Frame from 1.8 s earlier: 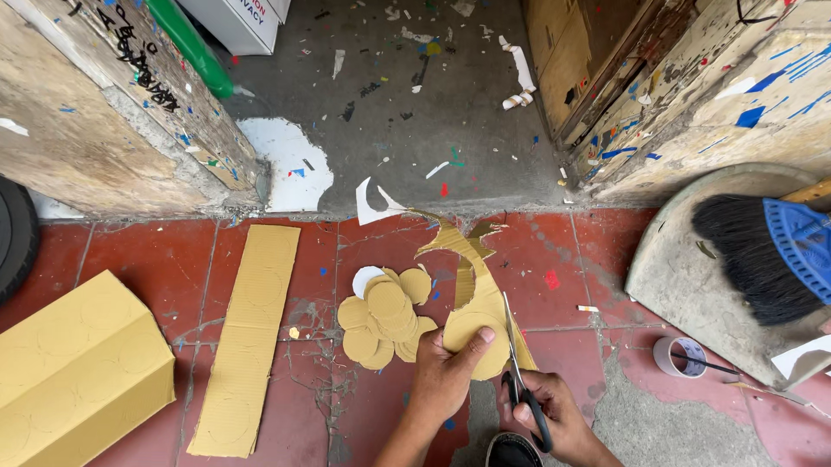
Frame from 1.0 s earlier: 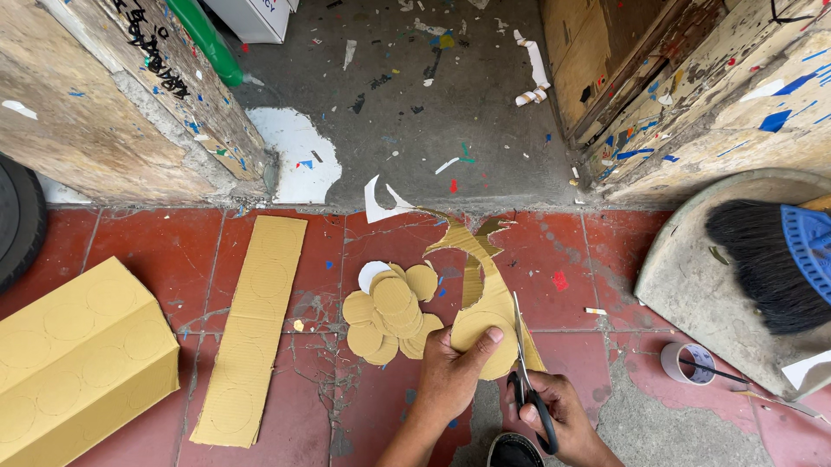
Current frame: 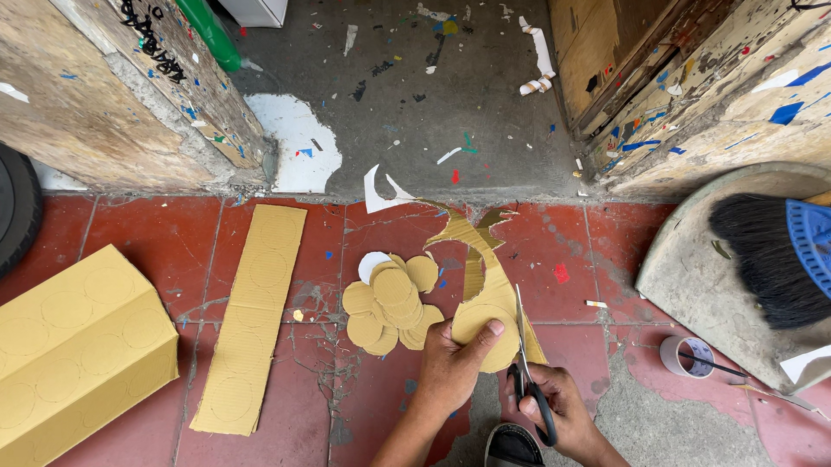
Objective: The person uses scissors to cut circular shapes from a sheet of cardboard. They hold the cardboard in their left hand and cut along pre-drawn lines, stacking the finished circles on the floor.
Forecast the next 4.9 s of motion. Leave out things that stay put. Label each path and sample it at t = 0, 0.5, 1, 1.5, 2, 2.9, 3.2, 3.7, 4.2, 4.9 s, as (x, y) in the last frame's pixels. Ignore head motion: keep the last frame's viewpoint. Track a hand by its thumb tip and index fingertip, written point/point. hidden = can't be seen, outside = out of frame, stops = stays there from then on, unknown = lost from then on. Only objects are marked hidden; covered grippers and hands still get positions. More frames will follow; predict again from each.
black-handled scissors: (523, 358) (525, 359) (534, 373) (541, 375) (544, 370) (534, 364) (536, 371) (512, 334) (529, 353) (534, 360)
yellow cardboard circle: (486, 336) (487, 337) (488, 341) (494, 347) (494, 345) (482, 337) (486, 344) (477, 305) (481, 321) (484, 330)
thin cardboard offcut with white end: (457, 227) (457, 227) (469, 234) (543, 281) (540, 279) (555, 280) (568, 275) (521, 218) (586, 272) (614, 286)
left hand: (498, 326)/(504, 328) (500, 327)/(506, 328) (504, 340)/(503, 333) (511, 350)/(506, 342) (510, 346)/(510, 338) (502, 337)/(500, 329) (503, 347)/(500, 335) (481, 302)/(481, 293) (491, 325)/(491, 314) (504, 338)/(501, 325)
right hand: (526, 404)/(516, 401) (528, 405)/(516, 400) (537, 424)/(521, 407) (549, 436)/(529, 416) (568, 431)/(531, 413) (543, 425)/(534, 412) (545, 428)/(534, 414) (514, 376)/(511, 379) (544, 413)/(524, 405) (534, 412)/(529, 401)

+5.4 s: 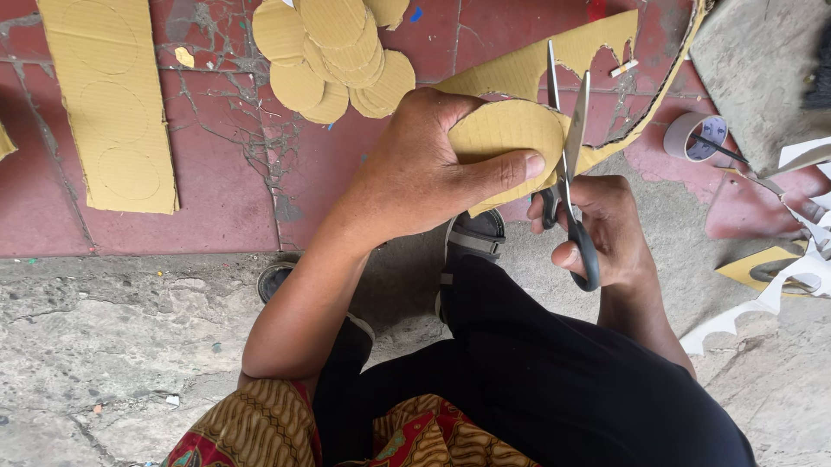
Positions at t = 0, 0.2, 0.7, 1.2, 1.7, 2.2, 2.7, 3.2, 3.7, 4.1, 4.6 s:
black-handled scissors: (565, 175) (569, 173) (561, 165) (683, 97) (514, 99) (535, 107) (509, 133) (484, 172) (462, 184) (457, 202) (507, 185)
yellow cardboard circle: (509, 143) (512, 137) (504, 131) (472, 196) (323, 187) (355, 125) (349, 137) (316, 68) (318, 26) (296, 5) outside
thin cardboard offcut with white end: (678, 67) (698, 73) (673, 72) (546, 47) (574, 30) stops
left hand: (533, 163)/(530, 133) (542, 156)/(530, 130) (542, 133)/(530, 111) (475, 217)/(473, 200) (332, 206)/(324, 181) (354, 136)/(356, 102) (344, 139)/(351, 110) (298, 65)/(272, 20) (301, 41)/outside (269, 17)/outside outside
right hand: (559, 262)/(538, 214) (554, 251)/(545, 213) (549, 241)/(542, 211) (660, 160)/(606, 155) (508, 131)/(491, 142) (521, 140)/(508, 155) (512, 174)/(544, 173) (481, 194)/(503, 186) (482, 210)/(496, 183) (479, 225)/(493, 199) (507, 210)/(526, 216)

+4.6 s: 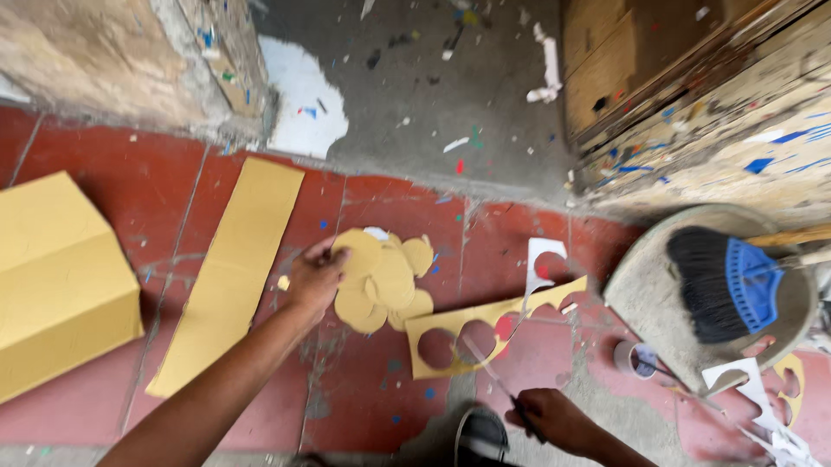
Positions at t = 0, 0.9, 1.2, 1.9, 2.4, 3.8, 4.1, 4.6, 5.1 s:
black-handled scissors: (506, 393) (528, 394) (522, 396) (618, 399) (612, 382) (540, 441) (511, 412) (508, 406) (512, 401)
yellow cardboard circle: (357, 253) (382, 250) stops
thin cardboard offcut with white end: (531, 288) (531, 288) (531, 288) (569, 314) (579, 322) hidden hidden hidden hidden
scalloped yellow cardboard offcut: (496, 311) (496, 311) (496, 311) (516, 339) (589, 378) hidden hidden hidden hidden
left hand: (352, 250)/(349, 236) (386, 317)/(382, 315) (409, 404)/(411, 390) (506, 344)/(506, 330) (528, 410)/(536, 390) (395, 340)/(395, 335) (303, 278)/(288, 267) (264, 298)/(208, 261) (258, 297)/(187, 259)
right hand: (510, 414)/(525, 422) (520, 416)/(524, 427) (518, 424)/(523, 429) (593, 413)/(579, 402) (579, 394)/(588, 385) (538, 457)/(532, 457) (500, 421)/(499, 422) (496, 412)/(498, 414) (498, 405)/(498, 410)

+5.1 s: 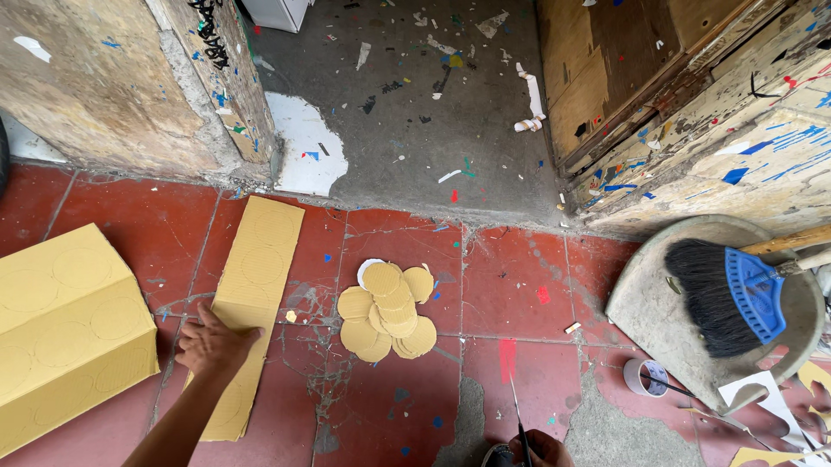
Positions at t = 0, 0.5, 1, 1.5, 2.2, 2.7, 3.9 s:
black-handled scissors: (521, 427) (521, 422) (531, 402) (571, 324) (523, 362) (499, 403) (493, 378)
long cardboard strip with drawn circles: (241, 315) (251, 292) (305, 279) (352, 240) (450, 299) (394, 299) (423, 308)
left hand: (265, 332)/(197, 298) (219, 290)/(215, 297) (283, 280)/(293, 287) (321, 253)/(319, 234) (459, 365)/(452, 349) (405, 326)/(403, 313) (433, 325)/(431, 316)
right hand: (506, 432)/(508, 437) (509, 427)/(511, 436) (519, 411)/(517, 421) (566, 360)/(563, 347) (487, 395)/(492, 380) outside/(492, 439) (490, 441)/(493, 432)

